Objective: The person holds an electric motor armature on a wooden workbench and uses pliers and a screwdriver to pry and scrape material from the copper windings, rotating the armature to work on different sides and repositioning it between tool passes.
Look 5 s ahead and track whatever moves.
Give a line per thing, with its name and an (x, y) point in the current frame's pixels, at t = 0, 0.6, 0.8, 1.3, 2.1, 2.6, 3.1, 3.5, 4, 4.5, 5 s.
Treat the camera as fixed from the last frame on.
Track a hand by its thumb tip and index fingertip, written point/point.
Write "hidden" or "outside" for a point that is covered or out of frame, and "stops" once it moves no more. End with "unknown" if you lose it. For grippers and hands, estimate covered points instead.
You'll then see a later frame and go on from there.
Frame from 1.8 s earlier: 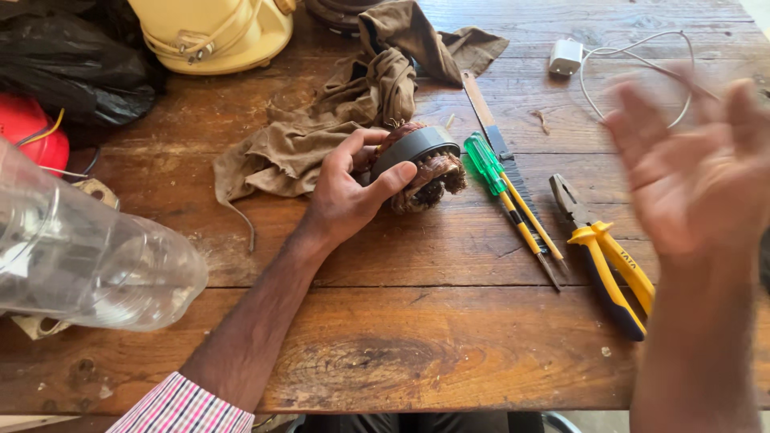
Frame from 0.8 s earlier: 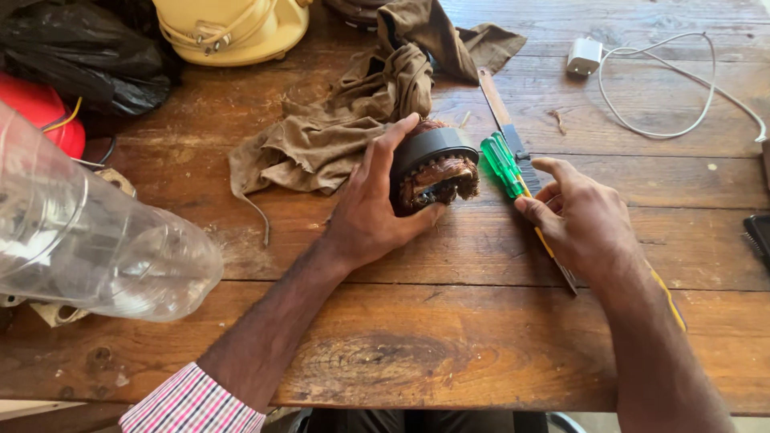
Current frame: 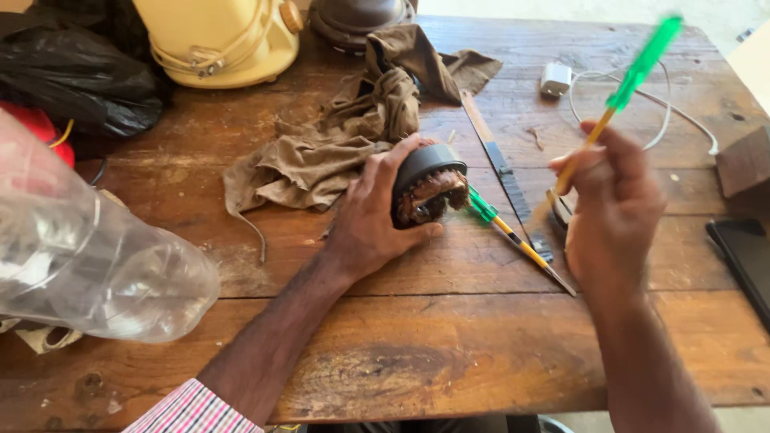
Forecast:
motor armature with copper windings: (430, 182) (434, 187) (434, 188) (431, 188) (428, 188) (429, 185) (424, 187) (425, 192) (427, 195) stops
green-handled screwdriver with yellow shaft: (605, 120) (541, 212) (541, 215) (552, 209) (527, 232) (556, 193) (535, 227) (531, 266) (521, 299) (520, 300) (523, 306)
left hand: (445, 234)/(415, 138) (446, 239)/(417, 144) (445, 239)/(416, 146) (446, 235)/(413, 145) (441, 237)/(406, 146) (441, 234)/(405, 144) (441, 233)/(402, 145) (438, 237)/(405, 149) (439, 238)/(412, 154) (441, 239)/(415, 154) (435, 240)/(404, 165)
right hand: (585, 157)/(583, 136) (499, 216)/(525, 205) (497, 216)/(523, 202) (510, 212)/(529, 201) (488, 231)/(507, 219) (518, 196)/(531, 187) (494, 221)/(512, 213) (494, 250)/(487, 235) (466, 249)/(465, 239) (461, 248)/(465, 257) (462, 247)/(464, 253)

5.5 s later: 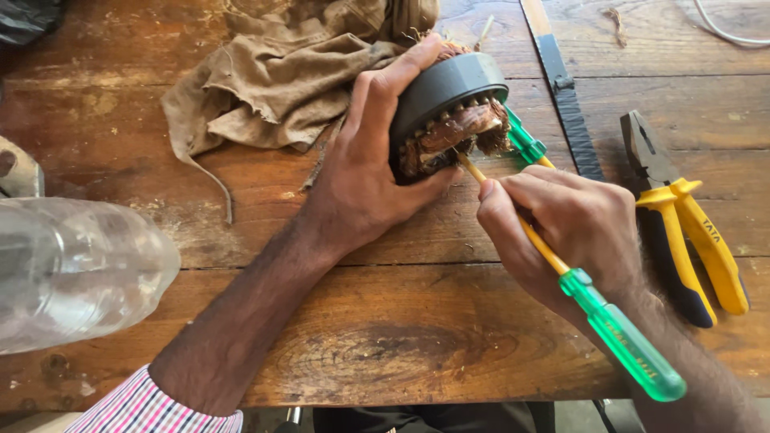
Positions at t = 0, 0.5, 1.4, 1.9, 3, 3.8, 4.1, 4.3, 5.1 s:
motor armature with copper windings: (449, 112) (452, 109) (453, 101) (453, 104) (444, 96) (452, 99) (457, 101) (452, 98) (450, 103)
green-handled screwdriver with yellow shaft: (564, 271) (631, 201) (619, 179) (627, 171) (589, 182) (553, 237) (618, 166) (587, 205) (633, 207)
left hand: (465, 173)/(422, 53) (467, 173)/(431, 45) (464, 170)/(435, 39) (470, 172)/(433, 41) (458, 159)/(423, 25) (460, 157)/(435, 28) (458, 156)/(446, 31) (463, 155)/(440, 29) (453, 164)/(438, 31)
right hand: (490, 186)/(495, 204) (522, 151)/(495, 184) (528, 142)/(502, 167) (530, 142)/(507, 171) (521, 144)/(488, 164) (492, 161)/(477, 189) (512, 126)/(474, 162) (498, 149)/(467, 177) (516, 161)/(492, 194)

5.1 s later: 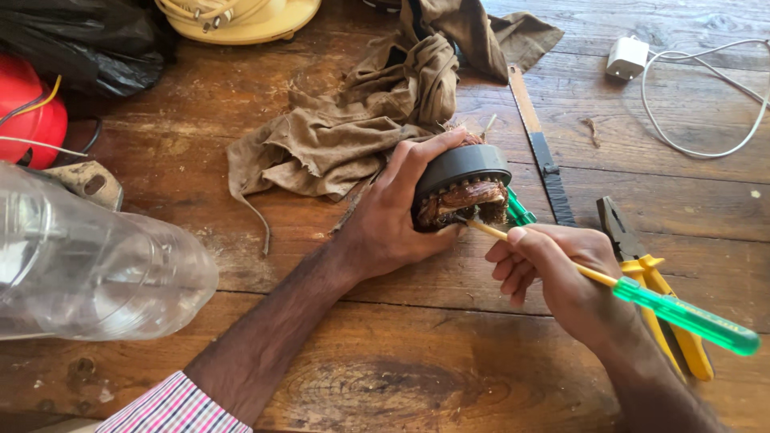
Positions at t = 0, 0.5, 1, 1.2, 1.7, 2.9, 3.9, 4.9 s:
motor armature with copper windings: (462, 183) (462, 183) (466, 185) (465, 185) (472, 177) (469, 173) (476, 173) (457, 172)
green-handled screwdriver with yellow shaft: (611, 283) (581, 264) (588, 263) (611, 293) (709, 288) (544, 178) (525, 192) (525, 192)
left hand: (460, 232)/(457, 131) (464, 229)/(458, 129) (469, 230)/(459, 130) (470, 231)/(458, 132) (477, 243)/(461, 227) (461, 232)/(445, 211) (463, 209)/(451, 157) (441, 188)/(454, 126)
right hand: (514, 235)/(492, 261) (506, 224)/(482, 250) (527, 211)/(489, 230) (532, 223)/(507, 244) (646, 204)/(636, 177) (535, 194)/(555, 155) (547, 183)/(568, 148) (549, 176)/(571, 143)

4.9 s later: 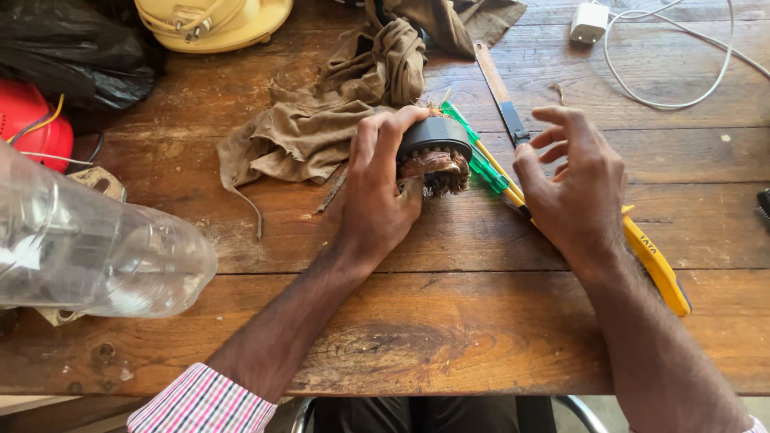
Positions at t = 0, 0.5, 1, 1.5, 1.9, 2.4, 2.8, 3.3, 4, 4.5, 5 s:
motor armature with copper windings: (433, 152) (433, 152) (425, 161) (424, 171) (434, 174) (439, 163) (437, 161) (433, 163) (427, 161) stops
yellow-handled pliers: (632, 235) (619, 225) (618, 250) (512, 257) (495, 242) (489, 228) (478, 218) (473, 212) (480, 239) (500, 265) (496, 262)
left hand: (421, 170)/(423, 107) (445, 182)/(421, 113) (433, 183)/(414, 121) (424, 193)/(406, 138) (441, 199)/(417, 143) (450, 188)/(423, 128) (444, 186)/(420, 124) (437, 186)/(412, 134) (428, 179)/(414, 130) (408, 188)/(419, 156) (420, 187)/(427, 158)
right hand: (524, 147)/(541, 114) (603, 234)/(637, 224) (616, 291)/(630, 287) (522, 318)/(527, 275) (497, 305)/(507, 261) (500, 273)/(509, 247) (508, 278)/(509, 241) (469, 235)/(471, 254) (485, 291)/(489, 266) (515, 325)/(508, 293) (507, 325)/(499, 294)

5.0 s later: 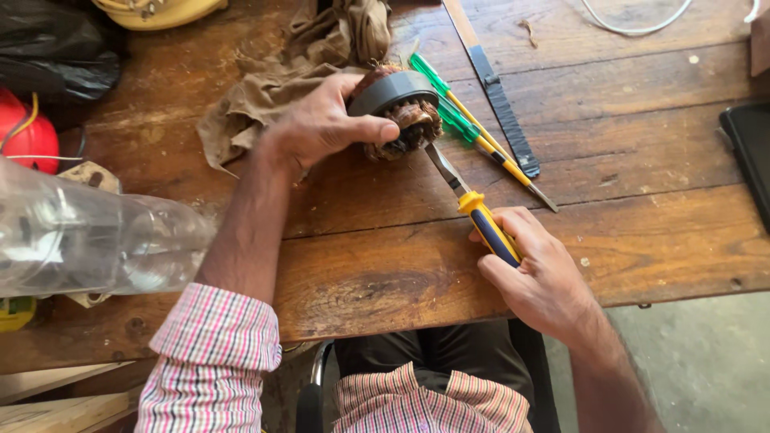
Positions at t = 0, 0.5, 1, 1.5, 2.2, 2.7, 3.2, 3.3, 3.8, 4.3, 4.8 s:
motor armature with copper windings: (396, 109) (395, 106) (399, 109) (398, 109) (391, 103) (393, 98) (400, 100) (399, 100) (390, 102) (381, 105) (381, 107)
yellow-handled pliers: (473, 204) (470, 203) (449, 158) (437, 156) (423, 151) (417, 134) (574, 152) (582, 133) (534, 109) (504, 99) (504, 99)
left hand: (393, 139)/(400, 107) (400, 133)/(399, 114) (404, 132)/(408, 90) (406, 134)/(410, 96) (397, 128)/(400, 77) (399, 119)/(394, 67) (367, 85)/(373, 74) (365, 86)/(371, 74) (349, 86)/(355, 72) (350, 104)/(353, 81) (352, 86)/(355, 72)
right hand: (488, 261)/(480, 233) (483, 256)/(477, 228) (485, 198)/(479, 178) (457, 199)/(465, 176) (416, 196)/(414, 195) (436, 180)/(443, 168) (563, 200)/(568, 178) (572, 182)/(579, 162) (515, 100)/(531, 105) (424, 138)/(418, 69) (422, 129)/(411, 77)

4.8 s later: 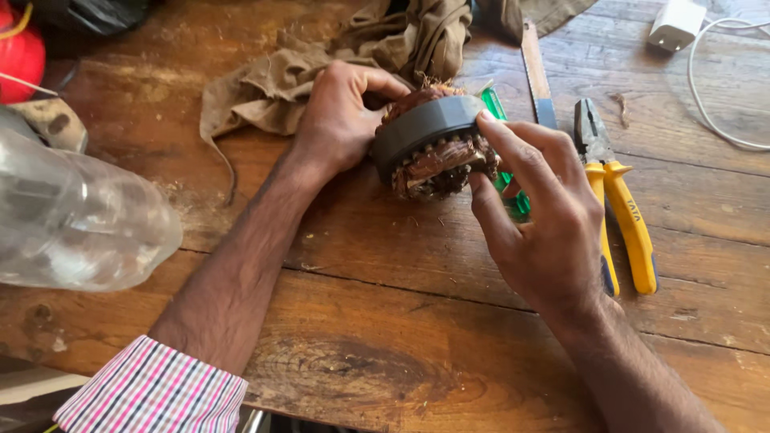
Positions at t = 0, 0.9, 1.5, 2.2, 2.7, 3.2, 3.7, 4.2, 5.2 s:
motor armature with copper windings: (434, 141) (441, 145) (449, 145) (449, 145) (457, 143) (458, 142) (461, 133) (464, 137) (459, 129)
green-handled screwdriver with yellow shaft: (493, 108) (493, 108) (493, 108) (493, 108) (493, 108) (493, 108) (524, 161) (600, 129) (584, 221)
left hand: (407, 110)/(416, 96) (439, 89)/(452, 131) (436, 100)/(452, 118) (440, 101)/(446, 117) (445, 106)/(429, 110) (453, 100)/(442, 112) (477, 124)/(445, 113) (473, 122)/(452, 107) (472, 104)/(459, 102)
right hand: (477, 180)/(486, 118) (476, 182)/(488, 116) (484, 177)/(492, 117) (487, 175)/(494, 117) (498, 167)/(502, 120) (597, 142)/(613, 116) (542, 188)/(542, 178) (608, 148)/(599, 144) (510, 167)/(524, 157)

